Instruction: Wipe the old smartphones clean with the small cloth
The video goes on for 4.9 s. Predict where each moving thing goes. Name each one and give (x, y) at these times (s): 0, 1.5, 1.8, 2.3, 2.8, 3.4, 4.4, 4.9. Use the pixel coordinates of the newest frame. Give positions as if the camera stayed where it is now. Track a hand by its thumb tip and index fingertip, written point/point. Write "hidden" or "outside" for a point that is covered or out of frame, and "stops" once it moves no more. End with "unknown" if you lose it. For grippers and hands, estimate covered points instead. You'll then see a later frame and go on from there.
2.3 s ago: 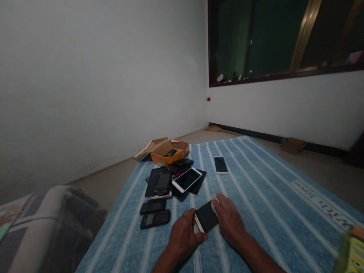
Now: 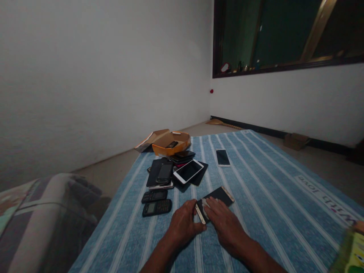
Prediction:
small whitish cloth: (206, 204) (198, 213) (196, 213) (197, 212) (199, 214) (196, 210) (200, 207) (201, 200)
left hand: (202, 227)/(199, 210) (201, 234)/(199, 210) (201, 230)/(200, 207) (198, 225)/(200, 213) (193, 218)/(199, 212) (193, 217)/(200, 208) (198, 221)/(198, 216) (202, 224)/(197, 216)
right hand: (218, 221)/(202, 209) (204, 225)/(201, 225) (202, 224)/(199, 225) (204, 223)/(200, 225) (205, 223)/(201, 225) (205, 226)/(197, 227) (202, 205)/(199, 205) (205, 206)/(200, 204)

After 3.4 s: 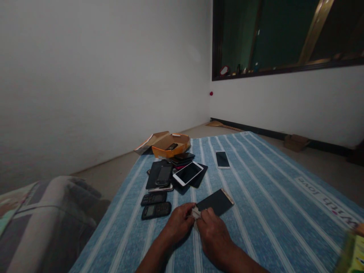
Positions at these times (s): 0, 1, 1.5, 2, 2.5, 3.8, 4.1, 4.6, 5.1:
small whitish cloth: (196, 213) (199, 209) (201, 202) (214, 194) (211, 197) (206, 210) (218, 201) (206, 209) (219, 200)
left hand: (193, 220)/(200, 211) (198, 224)/(197, 218) (202, 227)/(197, 218) (202, 228)/(197, 218) (202, 228)/(197, 217) (203, 227)/(199, 216) (203, 229)/(198, 215) (203, 228)/(198, 218) (204, 229)/(197, 219)
right hand: (204, 229)/(197, 230) (202, 207)/(199, 208) (205, 209)/(200, 206) (217, 198)/(210, 192) (215, 203)/(206, 195) (216, 230)/(200, 217) (228, 216)/(213, 206) (215, 228)/(201, 216) (227, 215)/(213, 206)

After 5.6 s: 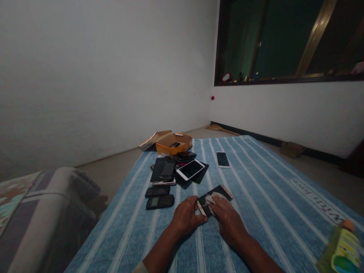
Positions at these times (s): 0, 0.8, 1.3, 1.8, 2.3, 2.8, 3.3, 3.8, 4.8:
small whitish cloth: (213, 199) (201, 192) (208, 189) (212, 193) (212, 193) (211, 186) (204, 191) (220, 189) (219, 197)
left hand: (205, 219)/(199, 210) (204, 220)/(200, 208) (203, 219)/(199, 206) (201, 217)/(195, 192) (202, 217)/(197, 192) (203, 220)/(198, 200) (202, 219)/(199, 207) stops
right hand: (220, 213)/(207, 205) (204, 199)/(200, 200) (211, 194)/(205, 195) (197, 203)/(196, 208) (197, 203)/(196, 206) (216, 192)/(211, 193) (206, 198)/(203, 201) (224, 195)/(216, 189) (224, 214)/(213, 204)

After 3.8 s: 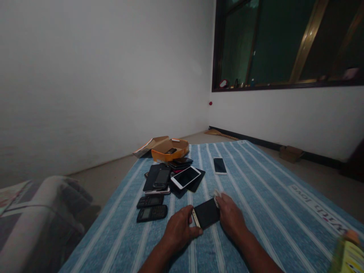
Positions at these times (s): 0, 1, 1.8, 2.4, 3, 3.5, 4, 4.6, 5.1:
small whitish cloth: (217, 198) (216, 207) (209, 213) (197, 219) (193, 219) (190, 213) (193, 216) (206, 208) (212, 203)
left hand: (198, 233)/(195, 220) (198, 232)/(194, 220) (198, 235)/(193, 223) (198, 238)/(193, 223) (191, 232)/(194, 224) (190, 225)/(189, 223) (195, 227)/(194, 222) stops
right hand: (221, 205)/(213, 198) (221, 227)/(210, 215) (211, 223)/(208, 228) (199, 232)/(196, 233) (197, 226)/(191, 229) (191, 217)/(189, 221) (197, 221)/(193, 223) (210, 212)/(205, 215) (215, 209)/(207, 207)

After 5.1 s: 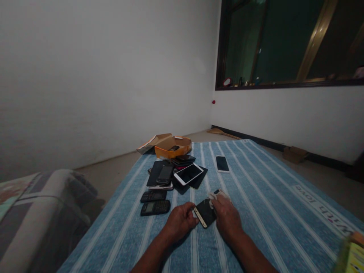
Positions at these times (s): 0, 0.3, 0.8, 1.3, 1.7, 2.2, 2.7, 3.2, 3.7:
small whitish cloth: (214, 199) (197, 207) (204, 198) (215, 196) (214, 203) (214, 203) (216, 201) (213, 204) (206, 203)
left hand: (197, 222)/(197, 216) (196, 221)/(194, 218) (197, 221)/(198, 215) (196, 222)/(197, 216) (196, 222)/(197, 218) (196, 221)/(197, 217) (198, 223)/(197, 222) (200, 224)/(195, 224) (211, 233)/(202, 207)
right hand: (217, 206)/(209, 203) (198, 215)/(193, 214) (207, 203)/(201, 203) (220, 200)/(212, 196) (221, 216)/(209, 209) (223, 218)/(209, 208) (223, 211)/(213, 204) (219, 217)/(209, 209) (209, 212)/(200, 205)

